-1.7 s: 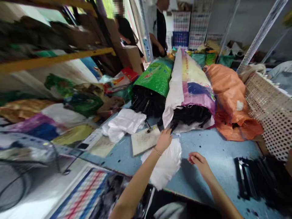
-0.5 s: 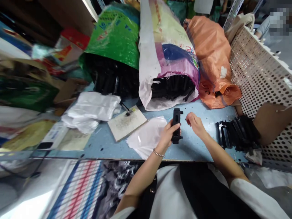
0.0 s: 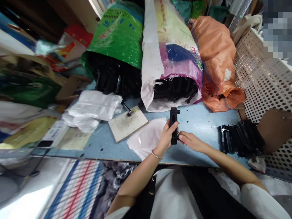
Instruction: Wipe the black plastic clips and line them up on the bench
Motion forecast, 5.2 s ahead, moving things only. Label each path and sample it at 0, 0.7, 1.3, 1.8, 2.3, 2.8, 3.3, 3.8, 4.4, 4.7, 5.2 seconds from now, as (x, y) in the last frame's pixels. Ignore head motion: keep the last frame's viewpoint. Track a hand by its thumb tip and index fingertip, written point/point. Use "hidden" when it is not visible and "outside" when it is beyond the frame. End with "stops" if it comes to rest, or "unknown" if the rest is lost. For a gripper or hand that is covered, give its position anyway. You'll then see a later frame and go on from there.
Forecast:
black plastic clip: (174, 126) (171, 128) (188, 141) (184, 145) stops
black plastic clip: hidden hidden (176, 90) (172, 130) (174, 134) (175, 140) (170, 136) (172, 133) (180, 146) stops
black plastic clip: hidden hidden hidden hidden hidden hidden hidden hidden (182, 117) (171, 131) (164, 130)
left hand: (178, 121)/(177, 122) (174, 121)/(176, 122) (188, 136)/(186, 129) (172, 121)/(179, 117) (180, 129)/(176, 119) (180, 133)/(177, 121) (175, 128)/(176, 122) (172, 128)/(172, 123) (172, 121)/(183, 120) (173, 126)/(174, 119) (168, 121)/(165, 117)
right hand: (178, 136)/(180, 142) (175, 141)/(179, 143) (175, 101)/(172, 95) (181, 118)/(177, 110) (182, 117)/(182, 124) (182, 121)/(183, 132) (180, 121)/(182, 130) (180, 120)/(183, 125) (187, 123)/(183, 131) (186, 127)/(185, 128) (173, 144)/(177, 140)

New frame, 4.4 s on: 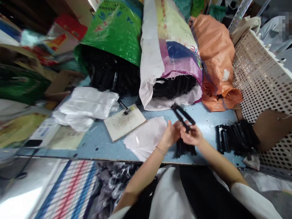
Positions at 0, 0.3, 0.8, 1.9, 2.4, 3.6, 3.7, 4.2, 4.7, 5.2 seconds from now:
black plastic clip: (190, 148) (190, 148) (190, 148) (190, 148) (190, 148) (190, 148) (190, 148) (190, 148) (190, 148) (200, 138)
black plastic clip: (183, 117) (174, 131) (166, 129) (184, 139) stops
black plastic clip: hidden hidden hidden (183, 96) (171, 130) (175, 145) (176, 145) (176, 148) stops
black plastic clip: hidden hidden hidden hidden hidden (180, 90) (180, 89) (171, 125) (165, 134) (172, 144)
left hand: (172, 121)/(182, 120) (173, 126)/(173, 119) (167, 121)/(164, 117) (173, 128)/(170, 122) (173, 122)/(177, 124) (174, 137)/(171, 129) (174, 136)/(171, 127) (173, 122)/(175, 117) (170, 127)/(171, 125) (175, 139)/(172, 134)
right hand: (186, 124)/(182, 131) (185, 127)/(185, 128) (172, 144)/(176, 140) (183, 97)/(184, 101) (177, 134)/(181, 132) (177, 99)/(178, 97) (177, 99)/(178, 98) (183, 127)/(183, 131) (173, 138)/(174, 141) (194, 142)/(195, 132)

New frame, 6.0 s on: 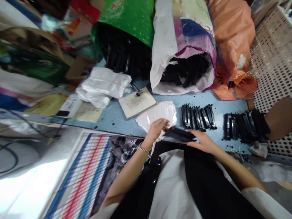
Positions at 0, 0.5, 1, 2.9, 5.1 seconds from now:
black plastic clip: (186, 116) (186, 116) (186, 116) (183, 107) (133, 148)
black plastic clip: (180, 134) (184, 113) (172, 106) hidden hidden
clear plastic bag: hidden hidden hidden (157, 121) (137, 149)
left hand: (169, 120)/(171, 125) (161, 121)/(159, 123) (151, 123)/(158, 118) unknown
right hand: (187, 143)/(185, 134) (187, 122)/(184, 121) (175, 114)/(171, 116) (194, 102)/(185, 97) (192, 127)/(194, 116)

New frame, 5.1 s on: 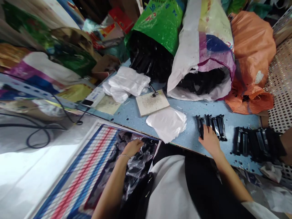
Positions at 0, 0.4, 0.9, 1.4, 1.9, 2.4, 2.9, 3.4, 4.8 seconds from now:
black plastic clip: (211, 123) (211, 123) (211, 123) (211, 123) (211, 123) (211, 123) (211, 127) (209, 127) (198, 125)
black plastic clip: (200, 127) (198, 126) (184, 134) (182, 123) (139, 148) (145, 144) hidden hidden hidden
clear plastic bag: (167, 123) (168, 123) (168, 122) (181, 123) (139, 151) (146, 146) hidden hidden hidden
left hand: (147, 141)/(145, 144) (176, 126)/(176, 128) (168, 124)/(172, 122) (180, 144)/(189, 132) (127, 163)/(128, 160) (124, 165)/(123, 161) unknown
right hand: (201, 135)/(204, 125) (198, 133)/(201, 128) (191, 133)/(182, 138) (181, 137)/(180, 134) (207, 129)/(207, 124) (195, 130)/(193, 125) (214, 130)/(217, 126) (207, 134)/(211, 124) (199, 135)/(198, 129)

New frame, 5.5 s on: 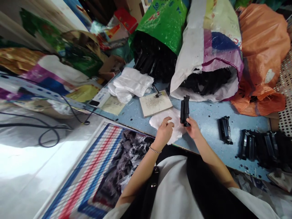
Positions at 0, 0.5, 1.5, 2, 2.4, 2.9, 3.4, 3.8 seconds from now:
black plastic clip: (225, 130) (225, 130) (225, 130) (225, 127) (209, 131) (211, 131) (187, 134) (185, 131)
black plastic clip: (185, 111) (192, 115) (182, 123) (132, 164) hidden hidden hidden hidden
clear plastic bag: (169, 124) (170, 124) (181, 121) (133, 164) hidden hidden hidden hidden
clear plastic bag: hidden hidden hidden (170, 125) (170, 125) (170, 123) (171, 124) (180, 124)
left hand: (169, 127)/(174, 127) (169, 125)/(175, 117) (179, 144)/(187, 133) (133, 166)/(131, 167) unknown
right hand: (185, 118)/(183, 117) (195, 124)/(192, 122) (183, 135)/(189, 128) (219, 122)/(228, 117) (214, 139)/(203, 136) (213, 139)/(216, 135) (193, 136)/(185, 139) (192, 132)/(186, 135)

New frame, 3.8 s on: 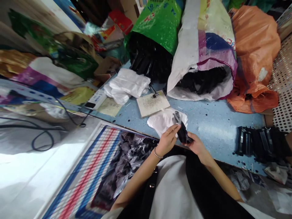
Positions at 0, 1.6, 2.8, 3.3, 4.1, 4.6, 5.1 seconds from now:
black plastic clip: hidden (190, 82) (202, 114) (202, 112) (197, 117) (204, 130) (210, 123)
black plastic clip: hidden hidden (199, 87) (199, 87) (199, 87) (194, 88) (200, 107)
left hand: (174, 134)/(180, 125) (151, 163)/(148, 167) (203, 110)/(201, 112) (202, 114)/(195, 109) (199, 111)/(198, 115) (205, 125)/(202, 119) (199, 108)/(197, 110)
right hand: (190, 130)/(184, 133) (186, 90)/(186, 81) (201, 127)/(200, 129) (202, 122)/(202, 133) (199, 129)/(200, 132) (191, 96)/(195, 93) (204, 107)/(202, 109)

